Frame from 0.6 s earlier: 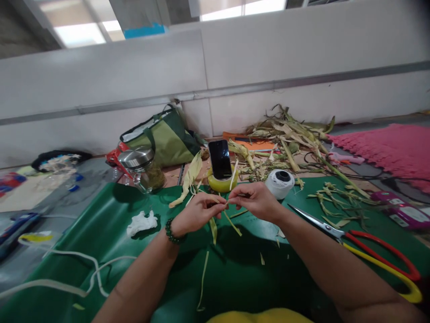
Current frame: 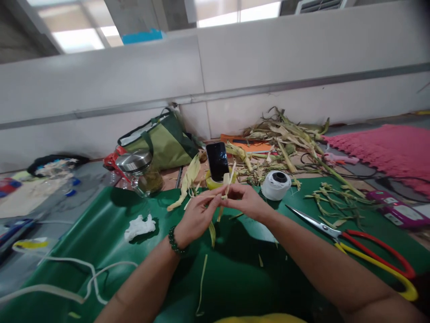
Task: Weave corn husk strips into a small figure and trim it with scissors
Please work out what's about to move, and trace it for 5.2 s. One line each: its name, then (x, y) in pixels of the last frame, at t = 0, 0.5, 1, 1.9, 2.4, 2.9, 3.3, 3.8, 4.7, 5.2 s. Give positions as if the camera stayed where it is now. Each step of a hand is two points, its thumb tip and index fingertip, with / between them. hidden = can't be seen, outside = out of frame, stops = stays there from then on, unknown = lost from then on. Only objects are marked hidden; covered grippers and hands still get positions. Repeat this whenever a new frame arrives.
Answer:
woven corn husk strip figure: (223, 199) (225, 211) (228, 209) (225, 200) (219, 204) (209, 196) (218, 206) (213, 203) (224, 183) (216, 196)
left hand: (224, 195)/(231, 194) (225, 197)/(227, 212) (225, 199)/(225, 214) (227, 200)/(227, 208) (225, 198)/(221, 217) (219, 193)/(214, 203) (227, 209)/(223, 218) (219, 198)/(220, 212) (186, 173)/(213, 176) (218, 189)/(218, 208)
right hand: (217, 202)/(219, 200) (224, 216)/(226, 210) (226, 214)/(231, 209) (225, 196)/(228, 198) (225, 193)/(228, 197) (224, 202)/(238, 212) (224, 214)/(240, 223) (225, 196)/(233, 202) (235, 177)/(236, 195) (219, 201)/(222, 189)

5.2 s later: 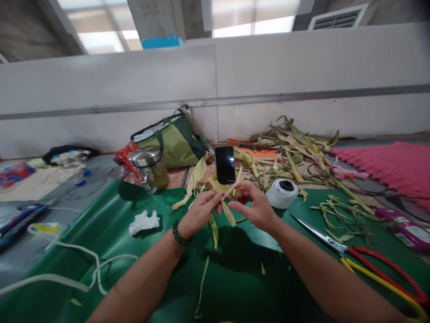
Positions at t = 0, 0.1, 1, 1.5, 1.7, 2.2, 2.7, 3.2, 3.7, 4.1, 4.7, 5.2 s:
woven corn husk strip figure: (223, 197) (226, 202) (227, 208) (228, 207) (228, 203) (233, 207) (235, 195) (226, 202) (225, 209) (226, 212) (226, 198) (223, 198)
left hand: (226, 191)/(224, 210) (234, 199)/(229, 214) (232, 200)/(234, 215) (229, 207)/(233, 197) (225, 207)/(225, 174) (237, 213)/(232, 198) (217, 193)/(214, 200) (234, 208)/(230, 195) (228, 204)/(223, 217) (233, 209)/(221, 222) (233, 199)/(232, 206) (228, 194)/(222, 220)
right hand: (226, 203)/(229, 192) (234, 194)/(231, 198) (241, 183)/(246, 203) (269, 169)/(264, 172) (235, 199)/(230, 192) (233, 204)/(235, 206) (236, 194)/(238, 191) (228, 201)/(228, 198) (228, 212)/(234, 215) (230, 214)/(244, 225) (229, 206)/(237, 217) (234, 198)/(245, 214)

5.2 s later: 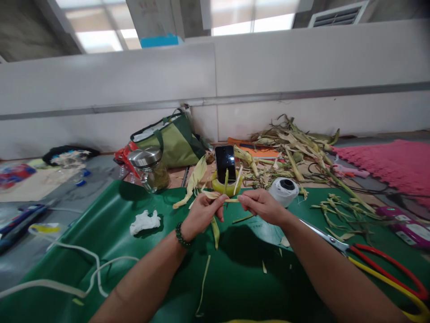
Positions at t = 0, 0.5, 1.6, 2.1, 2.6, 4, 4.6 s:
woven corn husk strip figure: (224, 197) (224, 208) (222, 193) (226, 197) (225, 200) stops
left hand: (229, 194)/(223, 219) (231, 210)/(228, 219) (219, 195)/(224, 200) (233, 204)/(232, 208) (235, 202)/(237, 201) (233, 201)/(228, 199) (233, 206)/(230, 203)
right hand: (235, 197)/(246, 213) (227, 210)/(227, 194) (229, 198)/(229, 210) (228, 200)/(234, 214) (231, 199)/(233, 210) (230, 200)/(236, 200) (234, 203)/(226, 202)

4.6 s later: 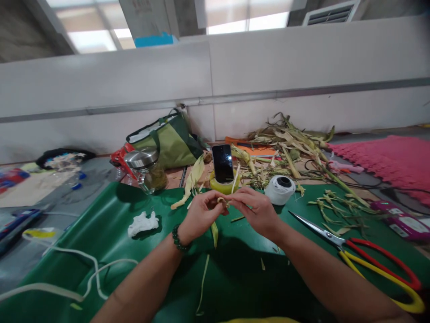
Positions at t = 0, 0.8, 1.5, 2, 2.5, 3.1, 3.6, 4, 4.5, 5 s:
woven corn husk strip figure: (223, 201) (224, 201) (228, 208) (225, 211) (233, 212) (232, 206) (207, 189) (221, 193) (220, 195) (228, 213)
left hand: (231, 204)/(228, 202) (230, 200)/(225, 205) (226, 211)/(232, 206) (225, 216)/(226, 181) (245, 222)/(239, 227) (241, 211)/(238, 217) (221, 189)/(221, 198) (230, 193)/(231, 193) (231, 195)/(228, 201) (234, 200)/(237, 218)
right hand: (231, 201)/(223, 201) (237, 192)/(231, 193) (234, 212)/(238, 217) (225, 208)/(226, 207) (230, 198)/(230, 203) (241, 188)/(244, 203) (268, 168)/(271, 190) (221, 204)/(225, 207) (228, 210)/(233, 216) (229, 199)/(244, 211)

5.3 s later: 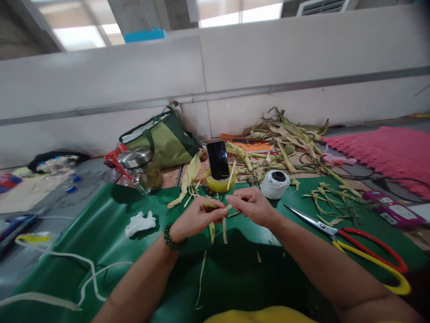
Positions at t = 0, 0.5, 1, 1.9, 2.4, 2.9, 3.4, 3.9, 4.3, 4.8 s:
woven corn husk strip figure: (224, 210) (214, 189) (222, 198) (215, 204) (219, 214) (215, 187) (221, 201) (218, 193) (218, 203) (215, 201)
left hand: (233, 212)/(229, 221) (206, 184)/(218, 183) (229, 198)/(231, 197) (227, 207)/(225, 212) (239, 218)/(230, 230) (223, 192)/(226, 185) (220, 192)/(223, 199) (224, 195)/(220, 192) (229, 209)/(223, 214) (227, 203)/(222, 209)
right hand: (223, 198)/(240, 213) (224, 189)/(225, 200) (225, 189)/(233, 207) (228, 210)/(243, 217) (219, 204)/(239, 217) (241, 172)/(244, 193) (227, 200)/(238, 208) (219, 200)/(226, 212) (225, 209)/(241, 215) (223, 207)/(239, 215)

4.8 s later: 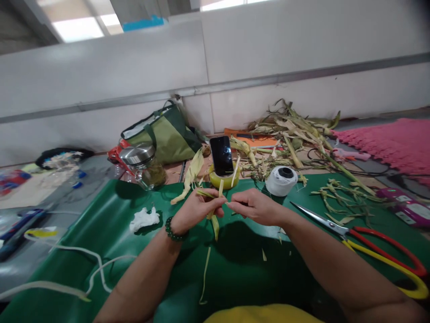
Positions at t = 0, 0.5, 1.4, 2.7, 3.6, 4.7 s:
woven corn husk strip figure: (219, 198) (219, 196) (224, 187) (218, 199) (222, 196) (214, 190)
left hand: (232, 200)/(226, 206) (232, 198)/(227, 201) (226, 188)/(224, 176) (222, 192)/(224, 201) (226, 195)/(230, 197) (216, 182)/(224, 191)
right hand: (227, 204)/(244, 212) (225, 204)/(241, 213) (234, 191)/(231, 192) (225, 203)/(225, 209) (224, 199)/(220, 201) (258, 165)/(255, 173)

